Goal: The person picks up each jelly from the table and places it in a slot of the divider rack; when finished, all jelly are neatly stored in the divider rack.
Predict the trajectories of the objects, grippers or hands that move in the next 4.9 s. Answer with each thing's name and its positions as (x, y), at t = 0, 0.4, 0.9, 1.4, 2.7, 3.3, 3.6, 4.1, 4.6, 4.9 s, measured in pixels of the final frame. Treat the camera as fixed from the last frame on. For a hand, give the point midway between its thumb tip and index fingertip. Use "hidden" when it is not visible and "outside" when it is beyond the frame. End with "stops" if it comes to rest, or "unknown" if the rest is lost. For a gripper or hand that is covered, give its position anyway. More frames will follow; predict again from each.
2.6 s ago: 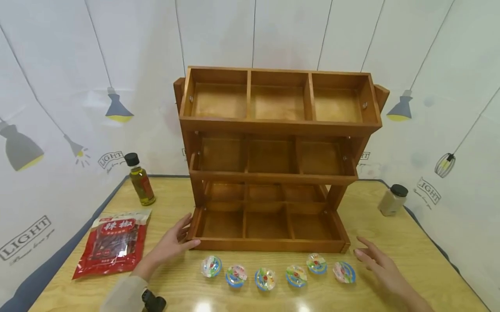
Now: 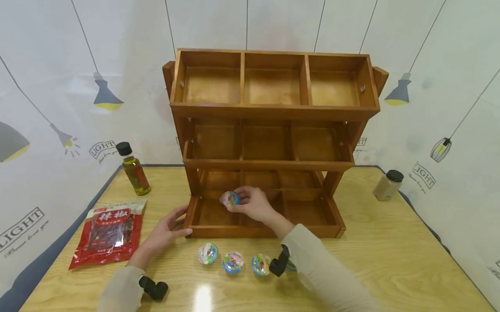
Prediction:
pink-lidded jelly cup: (230, 199) (211, 210) (210, 206) stops
green-lidded jelly cup: (312, 250) (312, 250) (312, 250) (312, 250) (313, 249) (309, 240) (282, 219) (228, 208) (221, 215) (221, 215)
right hand: (233, 199) (214, 207) (212, 203) (214, 196) (308, 243) (304, 235) (279, 216) (227, 206) (221, 213) (221, 214)

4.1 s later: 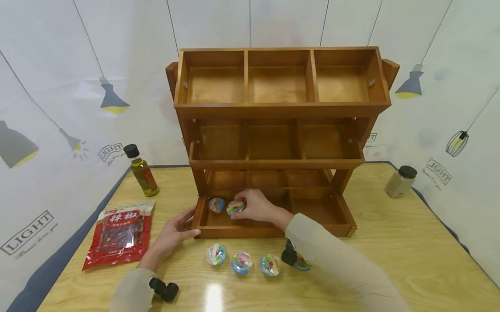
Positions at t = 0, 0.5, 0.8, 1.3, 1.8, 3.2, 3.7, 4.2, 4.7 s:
yellow-green-lidded jelly cup: (302, 263) (302, 263) (302, 263) (302, 263) (302, 263) (300, 259) (278, 205) (261, 206) (257, 202)
right hand: (234, 206) (228, 213) (229, 214) (231, 213) (260, 219) (298, 254) (277, 205) (262, 203) (258, 199)

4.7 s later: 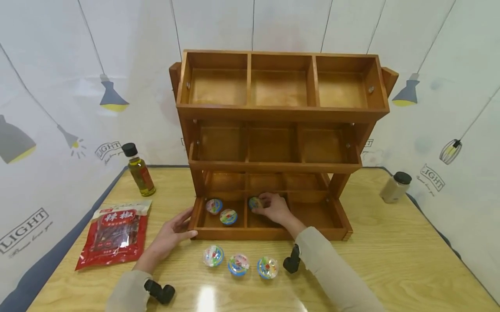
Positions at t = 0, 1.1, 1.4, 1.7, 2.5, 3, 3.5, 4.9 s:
yellow-lidded jelly cup: (267, 268) (267, 268) (267, 268) (267, 268) (268, 268) (276, 242) (271, 215) (271, 216)
right hand: (256, 201) (283, 261) (278, 265) (271, 264) (266, 262) (272, 239) (268, 213) (242, 255)

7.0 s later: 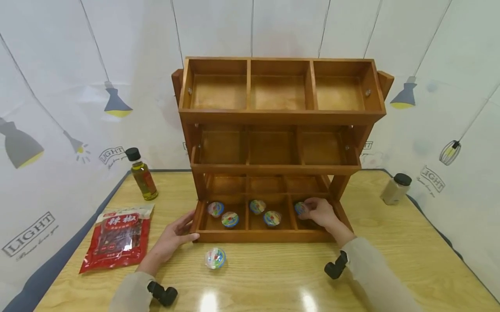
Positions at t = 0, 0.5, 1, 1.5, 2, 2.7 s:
white-lidded jelly cup: (215, 258) (215, 258) (215, 258) (215, 258) (215, 257) (280, 219)
right hand: (300, 205) (300, 202) (261, 221) (225, 252) (213, 253) (276, 218)

